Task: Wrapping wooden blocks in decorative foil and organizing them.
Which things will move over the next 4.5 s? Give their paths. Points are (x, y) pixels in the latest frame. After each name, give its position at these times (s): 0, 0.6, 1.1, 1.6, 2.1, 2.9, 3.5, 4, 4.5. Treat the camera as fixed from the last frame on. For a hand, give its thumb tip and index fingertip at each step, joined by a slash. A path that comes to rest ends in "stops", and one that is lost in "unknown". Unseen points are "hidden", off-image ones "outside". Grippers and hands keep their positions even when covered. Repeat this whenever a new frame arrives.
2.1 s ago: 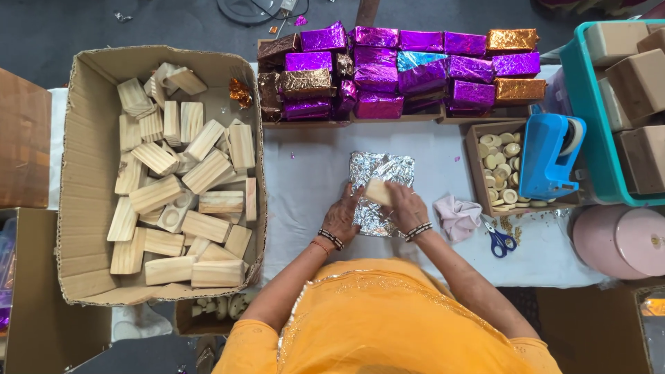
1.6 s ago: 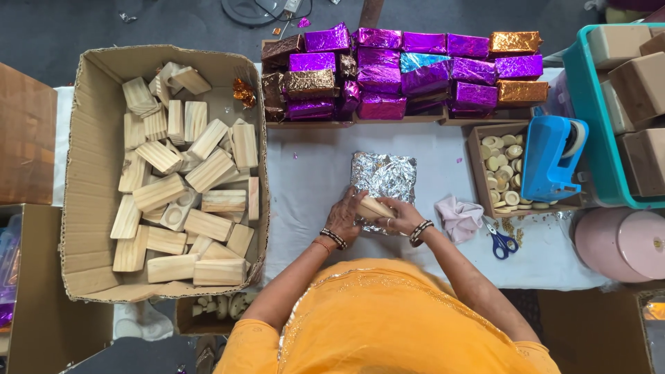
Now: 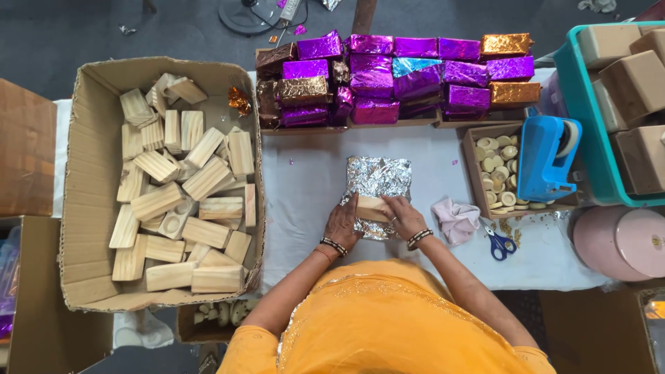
wooden block: (374, 209) (373, 202) (373, 194) (374, 195) (379, 194) hidden hidden hidden hidden
left hand: (364, 232)/(354, 191) (361, 234)/(354, 191) (362, 235)/(354, 192) (363, 246)/(365, 219) (361, 215)/(359, 208) (359, 186)/(356, 182) (355, 184)/(355, 181) (371, 201)/(370, 197) (361, 205)/(356, 204)
right hand: (385, 211)/(383, 195) (383, 201)/(383, 190) (380, 208)/(378, 182) (381, 213)/(380, 190) (403, 227)/(400, 217) (398, 195)/(402, 191) (380, 200)/(376, 185) (382, 199)/(377, 186) (378, 201)/(380, 190)

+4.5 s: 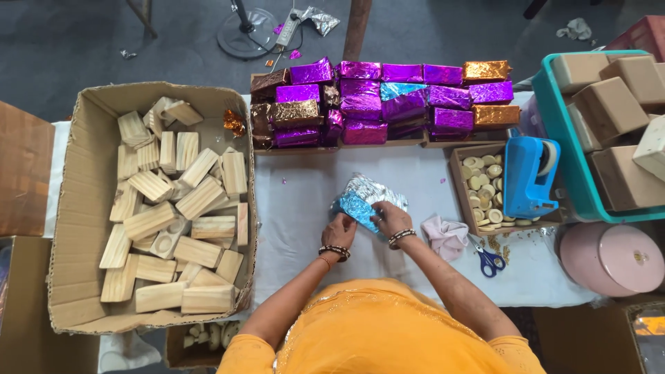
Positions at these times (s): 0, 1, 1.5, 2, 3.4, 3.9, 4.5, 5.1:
blue and silver foil sheet: (368, 203) (373, 224) (366, 226) (363, 226) (361, 226) (361, 223) (369, 220) (369, 221)
left hand: (355, 222)/(350, 220) (358, 234)/(364, 207) (351, 226)/(356, 219) (350, 231)/(350, 216) (330, 210)/(337, 190) (324, 202)/(326, 199) (364, 221)/(363, 213) (358, 219)/(360, 220)
right hand: (372, 217)/(374, 207) (381, 216)/(392, 206) (379, 232)/(371, 215) (378, 234)/(369, 214) (380, 223)/(369, 210) (381, 223)/(370, 211) (381, 222)/(373, 209) (384, 223)/(380, 206)

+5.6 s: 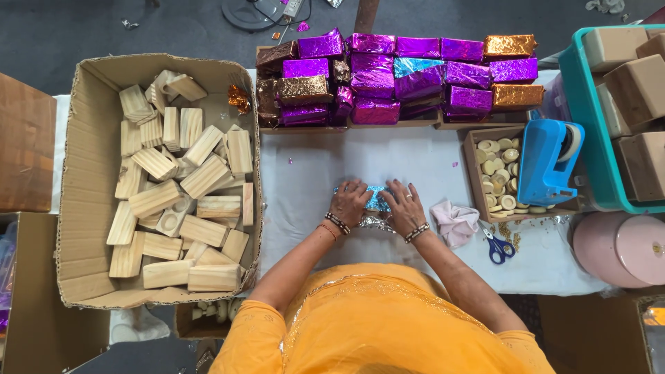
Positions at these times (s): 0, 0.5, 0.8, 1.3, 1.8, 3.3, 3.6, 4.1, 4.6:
left hand: (364, 204)/(370, 192) (363, 209)/(371, 193) (363, 207)/(368, 195) (362, 206)/(365, 200) (370, 238)/(369, 239) (361, 203)/(362, 202) stops
right hand: (385, 211)/(382, 192) (386, 210)/(380, 186) (388, 207)/(382, 194) (379, 211)/(377, 192) (376, 208)/(372, 190) (386, 207)/(382, 195) (398, 204)/(396, 197) (391, 210)/(384, 197) (526, 190)/(528, 184)

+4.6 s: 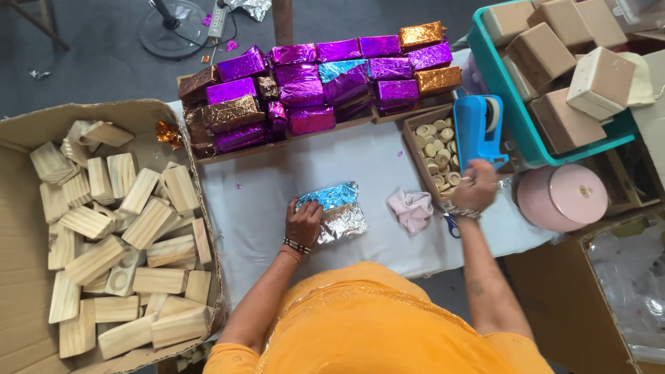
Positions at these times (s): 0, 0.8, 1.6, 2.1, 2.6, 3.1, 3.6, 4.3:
right hand: (469, 169)/(470, 163) (502, 148)/(502, 150) (502, 161)/(504, 159) (498, 172)/(500, 172) (497, 168)/(496, 173) (496, 170)/(497, 172) (479, 183)/(482, 184) (333, 205)/(336, 205)

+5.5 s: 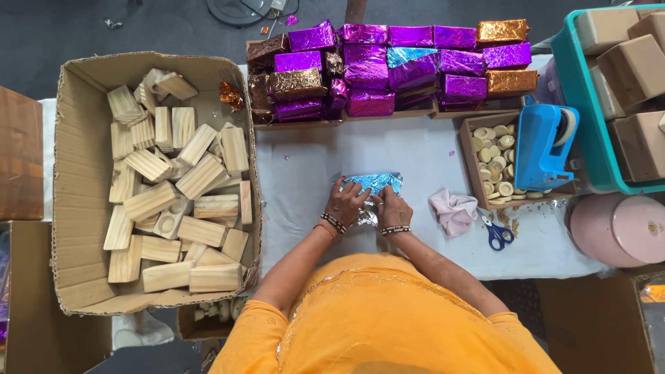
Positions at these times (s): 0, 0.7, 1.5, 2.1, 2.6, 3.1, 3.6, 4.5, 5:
left hand: (362, 196)/(369, 189) (373, 212)/(366, 190) (364, 203)/(362, 198) (361, 195)/(357, 194) (338, 183)/(329, 185) (329, 188)/(325, 186) (368, 192)/(365, 179) stops
right hand: (373, 196)/(384, 196) (375, 230)/(380, 208) (383, 189)/(380, 183) (378, 186)/(380, 184) (377, 185)/(380, 183) (377, 185)/(379, 183) (380, 184)/(381, 181) (407, 184)/(408, 183) (382, 183)/(385, 178)

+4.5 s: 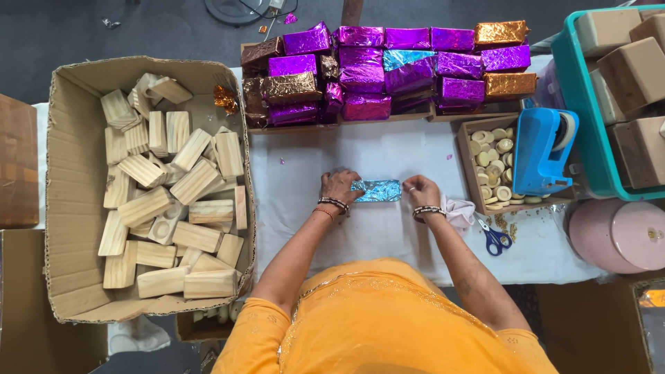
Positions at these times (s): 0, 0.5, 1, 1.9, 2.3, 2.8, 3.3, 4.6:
blue and silver foil sheet: (374, 191) (370, 192) (371, 202) (357, 187) (360, 190) (375, 197) (372, 194) (381, 186)
left hand: (361, 194)/(359, 181) (361, 194)/(359, 183) (360, 207)/(361, 189) (364, 191)/(363, 195) (362, 198)/(356, 201) (360, 208)/(366, 180) (363, 202)/(365, 188) (364, 199)/(365, 184)
right hand: (403, 184)/(403, 184) (377, 184)/(381, 179) (383, 198)/(382, 195) (365, 216)/(373, 190) (378, 208)/(379, 189) (390, 207)/(387, 189) (380, 204)/(379, 182) (425, 226)/(432, 208)

